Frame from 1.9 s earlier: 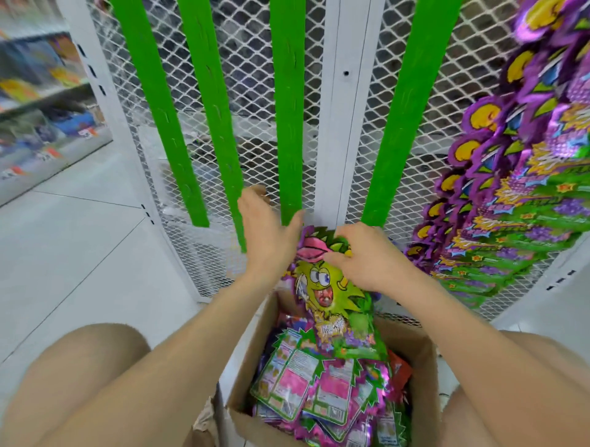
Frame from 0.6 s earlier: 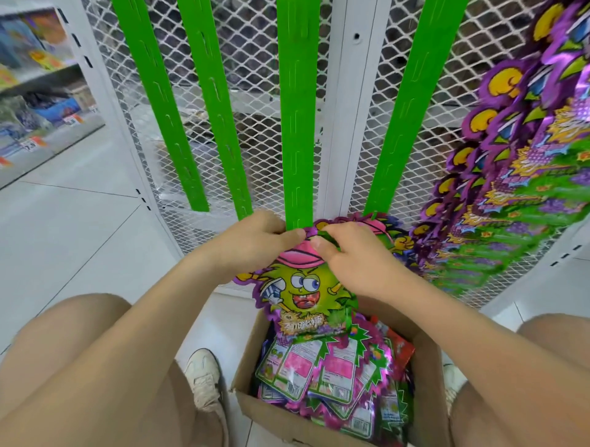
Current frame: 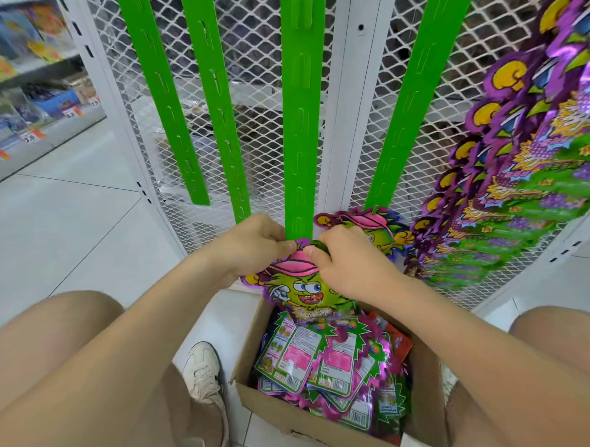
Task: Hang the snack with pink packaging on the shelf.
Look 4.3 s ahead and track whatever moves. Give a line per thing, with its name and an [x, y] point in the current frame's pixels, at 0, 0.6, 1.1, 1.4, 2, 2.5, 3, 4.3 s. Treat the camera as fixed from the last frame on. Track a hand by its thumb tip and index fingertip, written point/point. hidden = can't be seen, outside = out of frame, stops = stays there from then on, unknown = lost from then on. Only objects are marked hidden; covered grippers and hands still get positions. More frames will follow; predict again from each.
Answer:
green and purple monster snack packet: [304, 288] [308, 291] [322, 292] [310, 275] [306, 285] [308, 267] [299, 225] [299, 225]
pink and blue monster snack packet: [290, 356] [290, 356] [290, 356] [290, 356] [290, 356] [290, 356] [304, 357] [398, 247]
left hand: [294, 246]/[276, 262] [303, 226]/[298, 248] [292, 222]/[287, 231] [303, 226]/[300, 242] [301, 219]/[294, 236] [298, 230]/[287, 246] [325, 335]/[310, 332] [381, 196]/[373, 170]
right hand: [305, 248]/[329, 265] [310, 240]/[334, 257] [322, 247]/[344, 262] [317, 236]/[333, 250] [312, 236]/[331, 260] [317, 252]/[335, 260] [365, 296]/[377, 293] [404, 236]/[425, 239]

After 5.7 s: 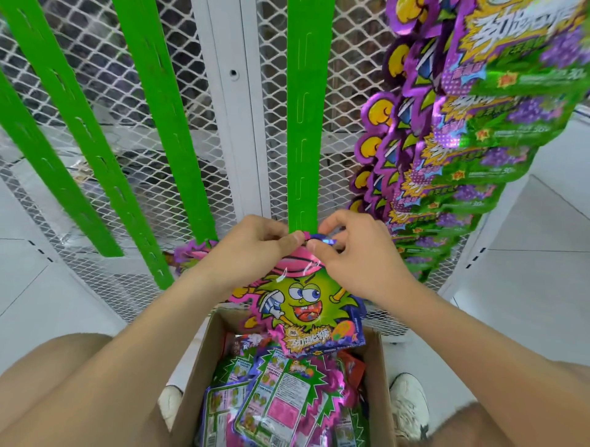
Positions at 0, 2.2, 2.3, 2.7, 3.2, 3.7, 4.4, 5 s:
pink and blue monster snack packet: [302, 300] [303, 257] [303, 257] [303, 257] hidden hidden hidden hidden
pink and blue monster snack packet: [281, 398] [264, 415] [265, 408] [281, 370] [292, 284] [306, 258] [295, 274] [292, 279]
right hand: [306, 241]/[319, 232] [297, 403]/[318, 376] [291, 394]/[310, 364] [280, 311]/[279, 323] [320, 246]/[323, 232] [321, 217]/[323, 226] [315, 215]/[338, 242] [315, 228]/[327, 249]

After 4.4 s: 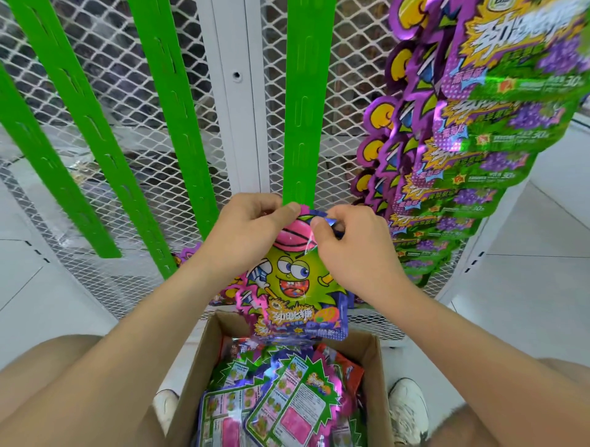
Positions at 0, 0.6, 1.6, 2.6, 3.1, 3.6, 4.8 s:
pink and blue monster snack packet: [295, 277] [293, 281] [303, 274] [290, 275] [289, 251] [289, 251] hidden
pink and blue monster snack packet: [291, 402] [291, 402] [291, 402] [291, 402] [291, 402] [305, 417] [308, 260]
left hand: [301, 201]/[288, 229] [292, 197]/[266, 234] [296, 188]/[282, 232] [283, 200]/[260, 237] [294, 364]/[288, 354] [292, 417]/[268, 373] [283, 209]/[281, 175]
right hand: [316, 217]/[339, 244] [316, 230]/[328, 251] [317, 209]/[321, 216] [306, 242]/[316, 236] [337, 351]/[355, 348] [347, 354]/[359, 356] [332, 234]/[333, 235]

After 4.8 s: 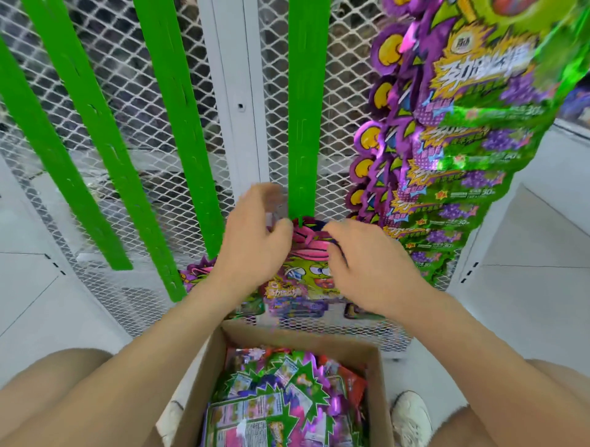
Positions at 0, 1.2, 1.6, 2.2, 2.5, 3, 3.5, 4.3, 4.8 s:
pink and blue monster snack packet: [304, 269] [307, 266] [304, 245] [304, 245] [304, 245] [304, 245] [304, 245] hidden hidden
pink and blue monster snack packet: [251, 421] [251, 421] [251, 421] [256, 438] [262, 423] [310, 384] [300, 295] [307, 223] [313, 232]
left hand: [283, 223]/[281, 192] [300, 200]/[287, 228] [288, 285]/[294, 273] [270, 428]/[265, 367] [281, 422]/[276, 390] [345, 374]/[320, 357] [291, 202]/[293, 172] [305, 141]/[297, 178] [298, 158]/[306, 182]
right hand: [328, 245]/[328, 247] [321, 221]/[327, 209] [319, 285]/[317, 279] [327, 365]/[339, 363] [329, 371]/[340, 374] [334, 344]/[332, 340] [316, 267]/[305, 265] [322, 156]/[326, 148] [325, 155]/[338, 146]

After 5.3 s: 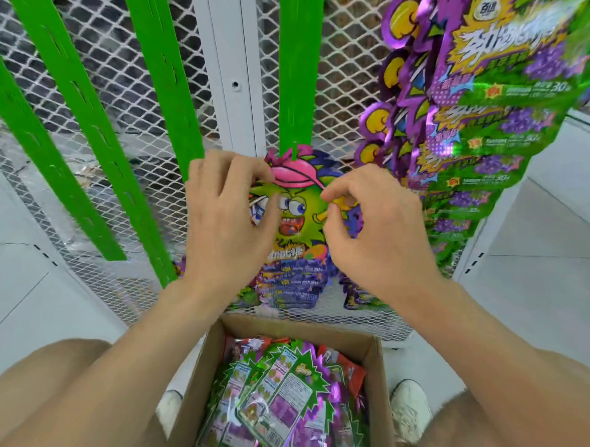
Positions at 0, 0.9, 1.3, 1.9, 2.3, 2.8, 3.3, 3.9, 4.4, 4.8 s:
green and purple monster snack packet: [281, 394] [305, 398] [327, 351] [313, 223] [312, 160] [294, 193] [297, 209] [254, 298] [218, 313] [205, 304]
left hand: [272, 193]/[265, 181] [303, 424]/[302, 384] [303, 359]/[278, 353] [254, 156]/[259, 118] [292, 73]/[286, 120] [248, 157]/[251, 141] [222, 146]/[233, 118] [212, 195]/[177, 177] [206, 237]/[188, 264] [205, 232]/[207, 258]
right hand: [336, 208]/[330, 199] [346, 351]/[364, 347] [383, 357]/[377, 326] [346, 186]/[340, 172] [336, 109]/[331, 86] [319, 137]/[316, 117] [324, 151]/[319, 136] [252, 249]/[246, 237] [230, 264]/[229, 258] [228, 246]/[228, 239]

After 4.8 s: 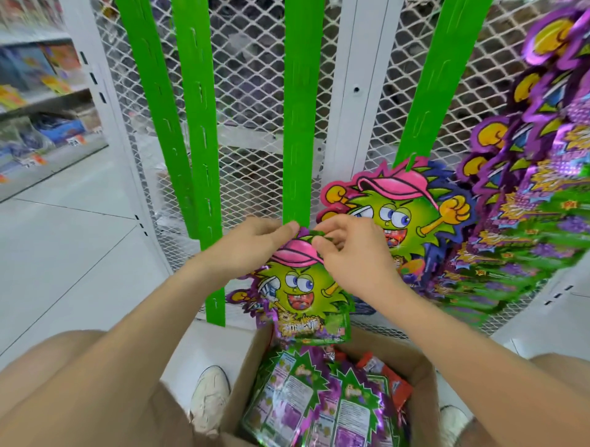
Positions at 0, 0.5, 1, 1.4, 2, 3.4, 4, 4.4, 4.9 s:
green and purple monster snack packet: [300, 288] [297, 291] [307, 274] [307, 274] [307, 274] hidden hidden hidden hidden
green and purple monster snack packet: [286, 396] [286, 396] [286, 396] [286, 396] [304, 390] [301, 266] [296, 265] [289, 259] [281, 247]
left hand: [298, 223]/[295, 247] [295, 234]/[280, 250] [276, 257]/[273, 235] [327, 389]/[312, 376] [310, 411]/[311, 380] [295, 192]/[285, 217] [297, 208]/[286, 230] [285, 219]/[289, 208] [321, 349]/[320, 339]
right hand: [315, 239]/[315, 232] [310, 251]/[318, 243] [331, 272]/[329, 274] [373, 358]/[394, 352] [386, 362]/[399, 360] [319, 229]/[310, 210] [300, 201]/[303, 208] [311, 215]/[315, 215] [375, 357]/[390, 348]

